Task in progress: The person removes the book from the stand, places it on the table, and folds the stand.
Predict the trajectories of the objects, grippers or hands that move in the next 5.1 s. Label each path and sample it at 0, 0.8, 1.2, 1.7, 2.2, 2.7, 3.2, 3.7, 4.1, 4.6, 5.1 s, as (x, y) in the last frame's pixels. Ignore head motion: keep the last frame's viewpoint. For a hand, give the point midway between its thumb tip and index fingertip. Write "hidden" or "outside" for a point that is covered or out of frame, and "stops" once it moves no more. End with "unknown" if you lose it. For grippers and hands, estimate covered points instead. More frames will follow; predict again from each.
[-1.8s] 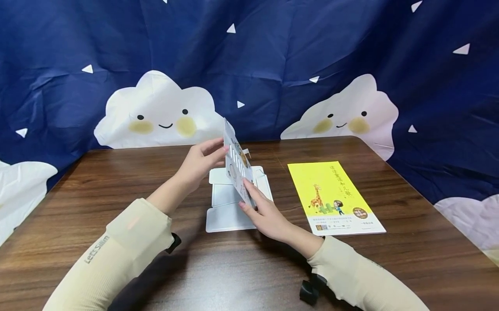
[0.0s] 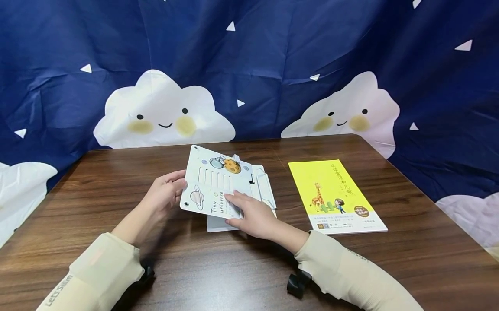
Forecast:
left hand: (195, 177) (191, 190) (190, 195) (190, 198) stops
right hand: (231, 208) (232, 215) (233, 216) (233, 217) (234, 218) (246, 200) (261, 200) (259, 202) (256, 206) (254, 203) (242, 219)

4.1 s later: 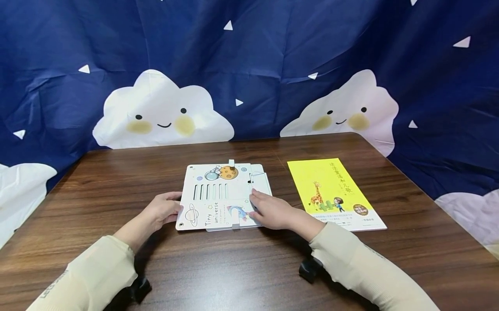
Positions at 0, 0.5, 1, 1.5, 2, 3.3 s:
right hand: (255, 205) (253, 202) (240, 218) (241, 221) (241, 219) (235, 158)

